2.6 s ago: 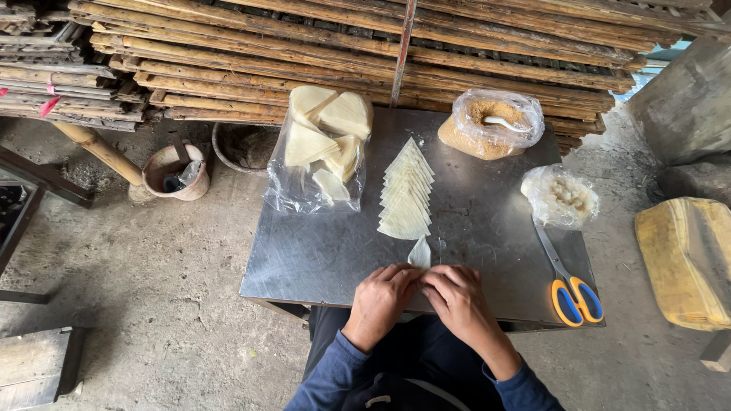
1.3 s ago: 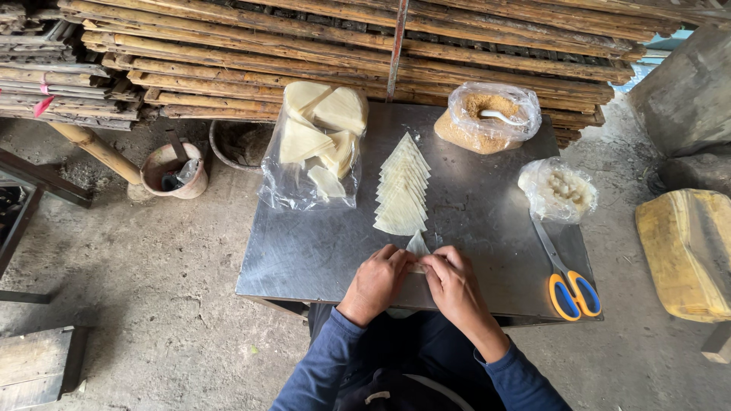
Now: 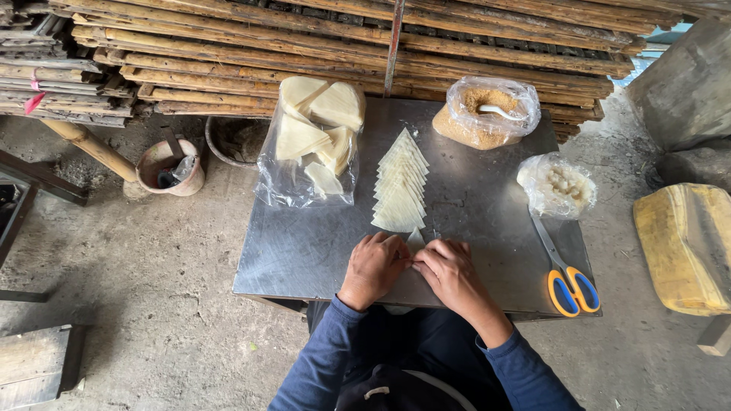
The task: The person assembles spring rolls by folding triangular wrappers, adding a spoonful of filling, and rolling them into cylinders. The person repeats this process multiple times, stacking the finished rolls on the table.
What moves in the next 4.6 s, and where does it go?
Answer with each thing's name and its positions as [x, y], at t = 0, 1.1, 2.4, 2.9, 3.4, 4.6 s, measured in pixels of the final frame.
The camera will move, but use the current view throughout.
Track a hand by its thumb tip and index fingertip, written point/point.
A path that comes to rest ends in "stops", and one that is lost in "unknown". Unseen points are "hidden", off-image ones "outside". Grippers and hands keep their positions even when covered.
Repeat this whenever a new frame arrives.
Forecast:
left hand: [408, 262]/[403, 254] [408, 258]/[403, 252] [407, 248]/[403, 241] [405, 247]/[406, 237] [407, 260]/[405, 250] [379, 242]/[379, 229]
right hand: [414, 265]/[416, 259] [416, 263]/[417, 254] [416, 249]/[417, 240] [418, 249]/[419, 237] [419, 267]/[422, 257] [426, 266]/[429, 235]

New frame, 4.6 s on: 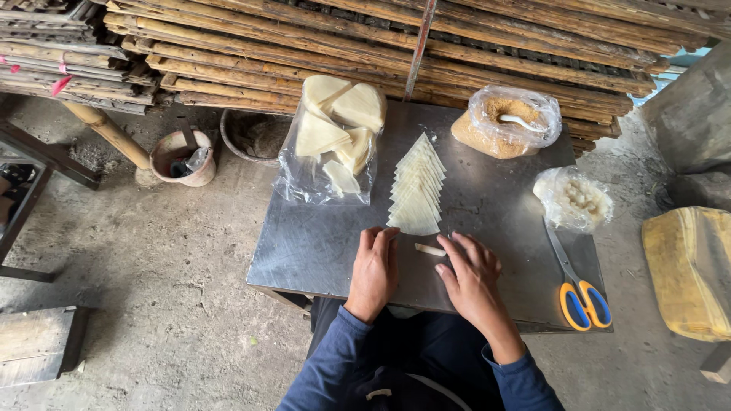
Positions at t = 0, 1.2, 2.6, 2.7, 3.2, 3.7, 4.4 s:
white plastic spoon: [519, 121] [519, 121] [519, 121] [519, 121] [519, 121] [505, 114] [518, 118]
triangular spring roll wrapper: hidden [412, 218] [427, 234] [424, 248] [426, 264] stops
left hand: [393, 242]/[394, 228] [391, 226]/[387, 221] [403, 248]/[400, 240] [401, 248]/[399, 242] [404, 265]/[399, 259] stops
right hand: [437, 268]/[441, 237] [411, 358]/[410, 344] [424, 255]/[423, 246] [414, 273]/[413, 260] [518, 159]/[534, 138] [520, 123]/[521, 121] [543, 130]/[539, 130]

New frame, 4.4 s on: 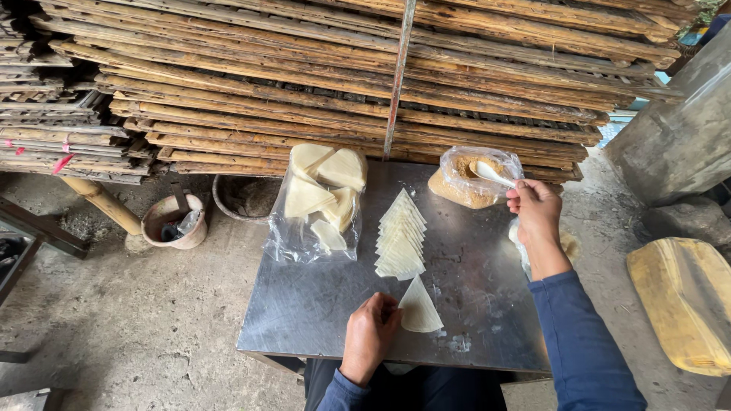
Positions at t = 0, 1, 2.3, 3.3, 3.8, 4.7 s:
white plastic spoon: [493, 175] [430, 318] [490, 172] [469, 250] [429, 311] [484, 175]
right hand: [519, 183]/[515, 182] [462, 339]/[455, 323] [509, 178]/[505, 177] [502, 259]/[496, 254] [459, 328]/[451, 316] [505, 185]/[498, 174]

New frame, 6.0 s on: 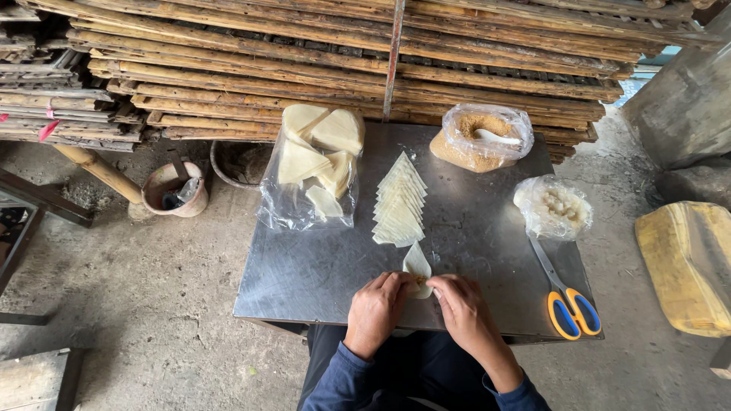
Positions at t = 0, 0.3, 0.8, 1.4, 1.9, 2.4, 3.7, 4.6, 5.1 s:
triangular spring roll wrapper: [417, 272] [415, 265] [414, 265] [412, 261] [413, 259] [414, 263] [415, 256] stops
left hand: [407, 288]/[408, 281] [411, 288]/[410, 277] [413, 299]/[412, 282] [411, 287]/[409, 277] [407, 275]/[411, 268] [404, 268]/[403, 253] [408, 266]/[407, 264] [405, 261]/[401, 257] [406, 259]/[403, 255]
right hand: [437, 291]/[431, 280] [425, 290]/[425, 278] [423, 302]/[419, 288] [421, 291]/[420, 279] [425, 272]/[422, 268] [426, 268]/[427, 259] [416, 274]/[420, 269] [416, 272]/[415, 259] [418, 267]/[417, 253]

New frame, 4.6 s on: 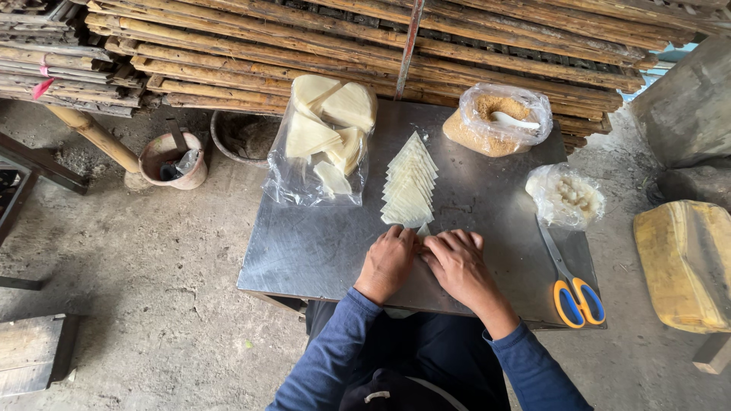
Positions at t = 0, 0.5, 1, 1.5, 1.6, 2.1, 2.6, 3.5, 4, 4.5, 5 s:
triangular spring roll wrapper: [421, 239] [422, 238] [425, 238] [425, 235] [425, 235] [426, 260] [420, 246] [427, 247] [423, 329] hidden hidden
left hand: [414, 245]/[411, 241] [415, 243]/[412, 239] [419, 244]/[417, 238] [413, 244]/[422, 230] [414, 242]/[421, 230] [407, 280]/[420, 261] [405, 253]/[407, 235] [401, 253]/[403, 235] [395, 245]/[398, 233] [384, 215]/[375, 201] [392, 209]/[384, 210]
right hand: [425, 256]/[425, 244] [428, 251]/[428, 237] [433, 243]/[431, 231] [430, 244]/[429, 229] [429, 244]/[431, 227] [432, 282]/[433, 265] [414, 261]/[431, 222] [440, 256]/[440, 239] [436, 332]/[434, 330] [434, 303]/[436, 297] [442, 317]/[433, 305]

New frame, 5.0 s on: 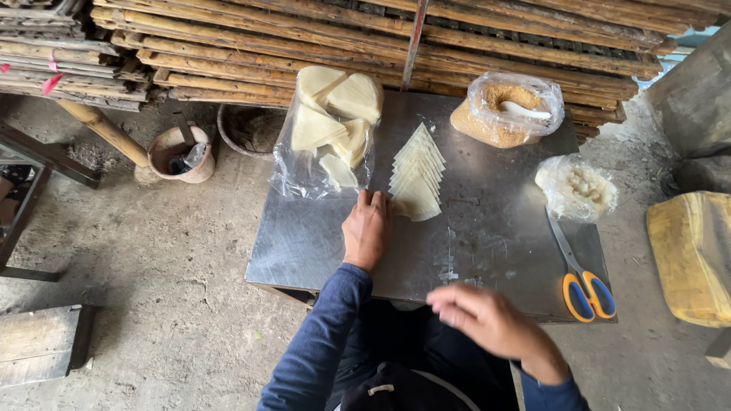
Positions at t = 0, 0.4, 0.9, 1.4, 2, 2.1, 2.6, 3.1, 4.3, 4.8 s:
white plastic spoon: [523, 111] [523, 111] [523, 111] [523, 111] [523, 111] [523, 111] [523, 111] [506, 115] [481, 175] [435, 256]
triangular spring roll wrapper: [417, 203] [411, 194] [410, 189] [428, 196] [467, 194] [431, 223] [421, 257] stops
left hand: [390, 203]/[382, 204] [390, 209]/[384, 206] [390, 203]/[388, 193] [394, 208]/[393, 202] [387, 215]/[386, 209] [390, 232]/[388, 227] [402, 255]/[395, 244] [399, 259]/[394, 252] stops
right hand: [440, 312]/[431, 300] [402, 225]/[405, 209] [409, 210]/[409, 206] [443, 186]/[439, 187] [455, 212]/[454, 205] [420, 243]/[419, 234] [455, 229]/[459, 213] [525, 121]/[527, 117] [520, 190]/[517, 185] [471, 262]/[466, 254]

